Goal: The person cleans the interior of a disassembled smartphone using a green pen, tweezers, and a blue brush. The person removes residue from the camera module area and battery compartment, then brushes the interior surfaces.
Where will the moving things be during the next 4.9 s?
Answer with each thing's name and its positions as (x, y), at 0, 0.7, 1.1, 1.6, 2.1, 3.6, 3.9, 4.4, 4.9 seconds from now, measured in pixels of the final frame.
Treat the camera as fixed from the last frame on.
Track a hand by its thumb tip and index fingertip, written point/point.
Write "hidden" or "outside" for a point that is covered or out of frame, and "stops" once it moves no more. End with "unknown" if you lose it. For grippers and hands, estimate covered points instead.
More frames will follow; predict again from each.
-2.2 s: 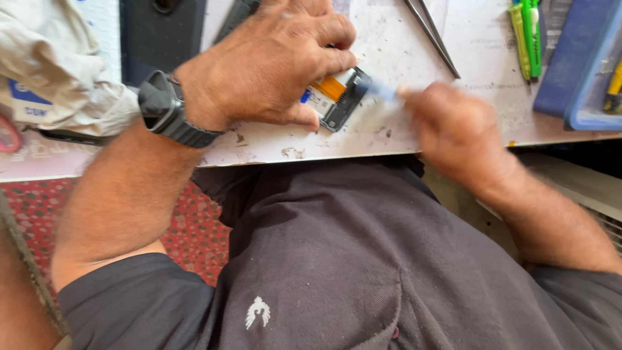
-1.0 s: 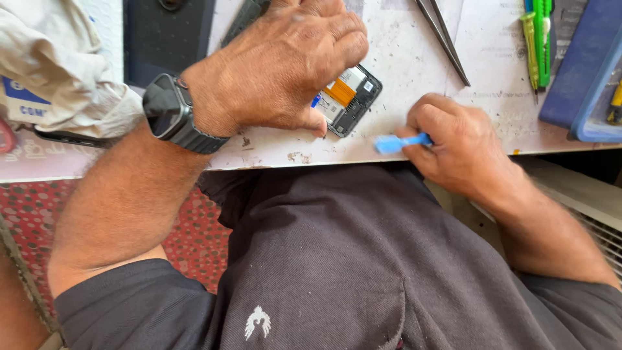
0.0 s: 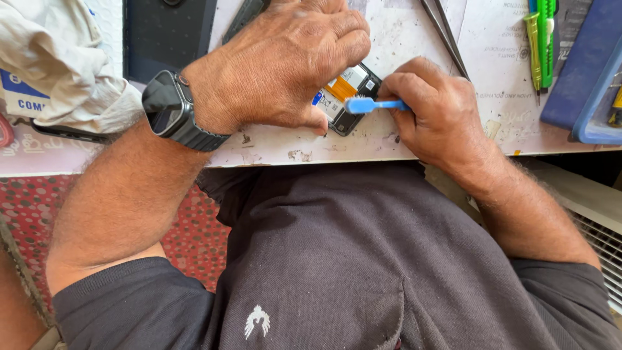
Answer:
blue toothbrush: (400, 105) (394, 96) (388, 95) (427, 110) (387, 138) (502, 72) stops
metal tweezers: (444, 31) (444, 31) (444, 31) (444, 31) (444, 31) (418, 99) (423, 105) (487, 111) (457, 119)
left hand: (325, 123)/(356, 61) (327, 126)/(355, 67) (325, 130)/(356, 64) (324, 126)/(369, 60) (326, 123)/(360, 65) (327, 126)/(369, 60) (332, 127)/(372, 60) (332, 132)/(369, 66) (328, 135)/(372, 61)
right hand: (387, 100)/(386, 91) (382, 92)/(398, 92) (380, 96)/(394, 92) (421, 126)/(425, 100) (416, 134)/(399, 106) (421, 106)/(428, 95) (423, 112)/(429, 103) (468, 124)/(456, 88) (418, 100)/(417, 95)

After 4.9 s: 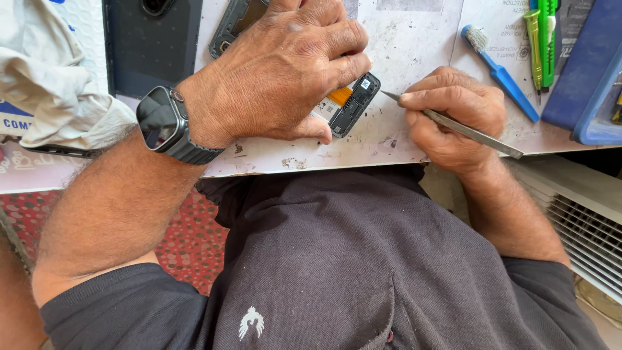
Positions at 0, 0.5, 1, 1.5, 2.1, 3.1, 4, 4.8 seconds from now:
metal tweezers: (452, 124) (443, 128) (445, 123) (442, 132) (440, 139) (414, 153) (437, 136) (438, 129)
right hand: (414, 102)/(412, 97) (401, 105)/(404, 100) (404, 99)/(419, 102) (402, 103)/(415, 107) (404, 97)/(415, 106) (384, 117)/(396, 127) (390, 109)/(405, 113) (394, 111)/(408, 116)

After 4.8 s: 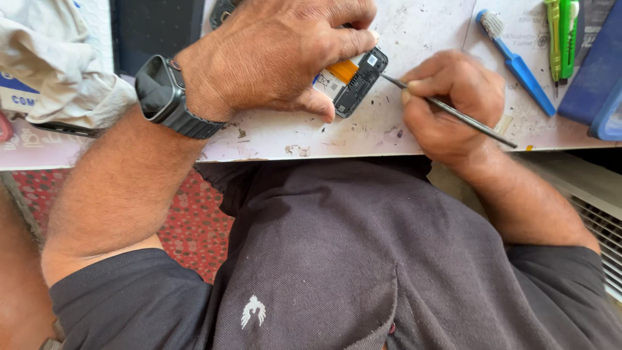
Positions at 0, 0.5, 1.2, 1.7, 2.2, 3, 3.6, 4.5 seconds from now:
blue toothbrush: (514, 62) (514, 62) (514, 62) (514, 62) (514, 62) (514, 62) (514, 62) (422, 122)
metal tweezers: (449, 110) (440, 121) (405, 149) (418, 141) (429, 137) (373, 135) (457, 82) (463, 82)
disassembled smartphone: (344, 75) (344, 72) (343, 72) (343, 71) (345, 69) (340, 71) (342, 67) (346, 62)
right hand: (404, 94)/(418, 99) (395, 98)/(408, 101) (376, 121)/(388, 124) (382, 111)/(396, 114) (380, 115)/(393, 118) (362, 114)/(354, 103) (454, 102)/(472, 77) (398, 101)/(398, 98)

